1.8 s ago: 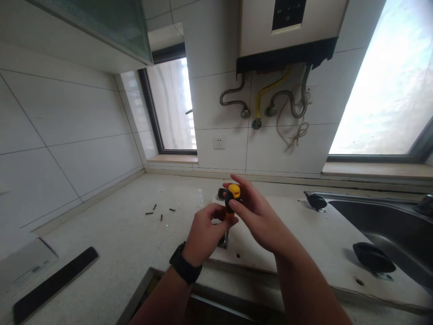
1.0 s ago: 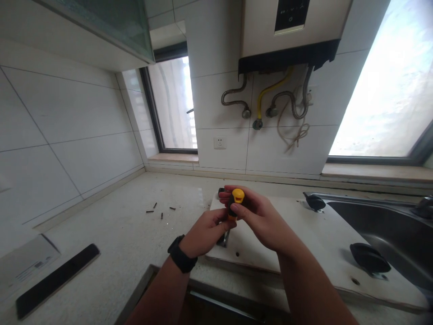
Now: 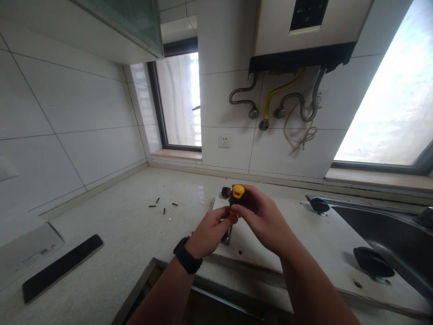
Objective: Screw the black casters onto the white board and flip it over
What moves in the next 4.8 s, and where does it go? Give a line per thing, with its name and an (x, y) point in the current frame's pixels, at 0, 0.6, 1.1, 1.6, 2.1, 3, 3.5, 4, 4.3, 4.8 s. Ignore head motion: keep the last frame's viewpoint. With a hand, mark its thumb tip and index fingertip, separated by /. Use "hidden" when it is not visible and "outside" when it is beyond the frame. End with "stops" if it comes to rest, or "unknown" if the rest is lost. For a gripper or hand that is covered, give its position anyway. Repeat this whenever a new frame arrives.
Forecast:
yellow and black screwdriver: (235, 206) (242, 209) (241, 212) (235, 208) (236, 207) (237, 207) (237, 207) (234, 206) stops
left hand: (239, 215)/(244, 215) (242, 222)/(238, 216) (248, 228)/(238, 213) (238, 218)/(243, 214) (240, 220)/(240, 214) (236, 219)/(241, 214) (242, 221)/(237, 214) (237, 218)/(242, 216) (241, 219)/(235, 211) (236, 215)/(241, 218)
right hand: (232, 205)/(232, 189) (238, 195)/(240, 182) (232, 196)/(240, 195) (233, 204)/(239, 190) (236, 201)/(235, 183) (233, 203)/(234, 183) (227, 196)/(241, 192) (226, 202)/(230, 188) (224, 196)/(234, 186) (224, 201)/(227, 187)

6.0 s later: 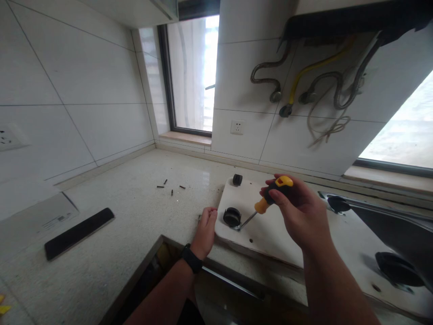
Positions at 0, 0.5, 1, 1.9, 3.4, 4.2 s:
yellow and black screwdriver: (266, 200) (270, 202) (264, 202) (257, 199) stops
left hand: (214, 209)/(218, 211) (213, 215)/(221, 218) (213, 216)/(221, 225) (214, 217)/(218, 232) stops
right hand: (270, 190)/(274, 177) (277, 189)/(281, 178) (260, 187)/(273, 174) (251, 185)/(265, 180) (249, 189)/(264, 173) (253, 191)/(260, 170)

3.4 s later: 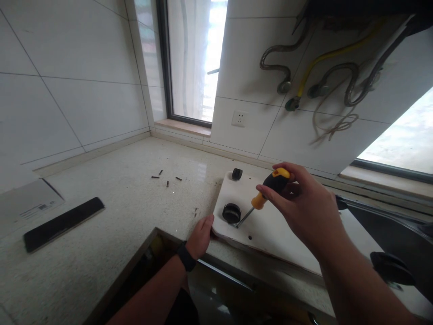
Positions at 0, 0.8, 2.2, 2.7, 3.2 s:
yellow and black screwdriver: (263, 196) (262, 194) (361, 233) (405, 288) outside
white board with black casters: (286, 230) (286, 230) (286, 230) (305, 232) (293, 226)
left hand: (213, 213)/(214, 228) (212, 214)/(215, 228) (215, 216)/(217, 223) (227, 222)/(221, 211) (221, 214)/(217, 205)
right hand: (257, 186)/(273, 169) (261, 188)/(268, 165) (374, 214)/(410, 193) unknown

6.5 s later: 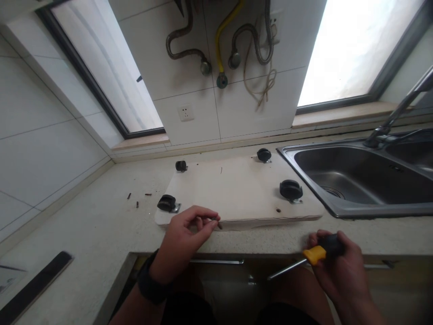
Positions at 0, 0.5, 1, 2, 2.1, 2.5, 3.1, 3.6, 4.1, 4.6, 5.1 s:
yellow and black screwdriver: (317, 254) (323, 258) (325, 259) (384, 246) (403, 229) (343, 183) (329, 183) (295, 178) (284, 178) (286, 178) (290, 175)
small dark screw: (219, 225) (285, 209) hidden hidden hidden hidden hidden hidden hidden hidden hidden
left hand: (216, 221)/(217, 218) (282, 208)/(286, 206) (287, 212)/(291, 213) (261, 255)/(271, 257) (257, 248)/(261, 252) (248, 233)/(253, 241) (249, 239)/(253, 245) (250, 248)/(254, 253) (252, 253)/(253, 255) stops
right hand: (334, 229)/(323, 235) (342, 232)/(327, 239) (343, 233)/(327, 241) (418, 221)/(404, 226) outside (371, 156)/(371, 160) (346, 157)/(350, 158) (290, 161)/(296, 139) (282, 169)/(275, 140) (285, 166)/(280, 143) (288, 163)/(283, 143)

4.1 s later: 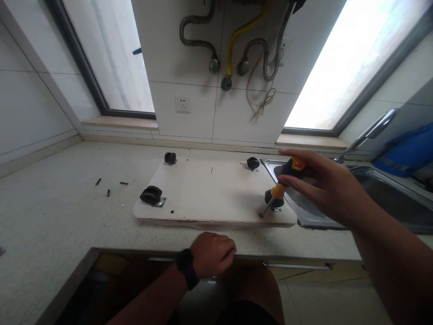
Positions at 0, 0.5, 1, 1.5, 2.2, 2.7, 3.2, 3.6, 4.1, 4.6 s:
yellow and black screwdriver: (281, 187) (283, 188) (286, 185) (289, 188) (295, 186) stops
right hand: (281, 179)/(278, 152) (284, 177)/(282, 155) (287, 175)/(284, 156) (292, 177)/(294, 161) (305, 175)/(302, 151) (300, 173)/(301, 151) (304, 176)/(306, 150) (302, 182)/(302, 153) (304, 187)/(301, 155) (310, 184)/(304, 152)

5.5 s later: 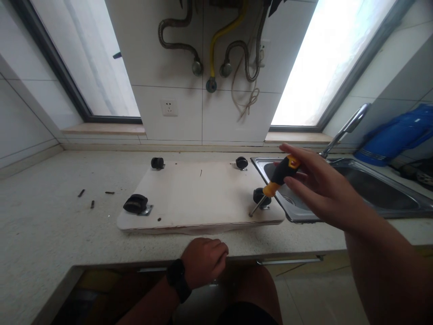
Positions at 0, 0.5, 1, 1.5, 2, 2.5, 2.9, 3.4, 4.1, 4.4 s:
left hand: (223, 256)/(224, 257) (222, 256)/(224, 258) (222, 257)/(224, 258) (222, 256)/(224, 257) (222, 257)/(224, 257) (222, 256)/(225, 257) (222, 256)/(224, 257) (222, 256)/(224, 257) (222, 262)/(223, 259) (218, 266)/(222, 259)
right hand: (284, 180)/(280, 149) (281, 177)/(278, 150) (282, 176)/(279, 147) (278, 175)/(278, 151) (273, 179)/(280, 151) (274, 185)/(279, 156) (280, 180)/(279, 152) (276, 180)/(276, 150) stops

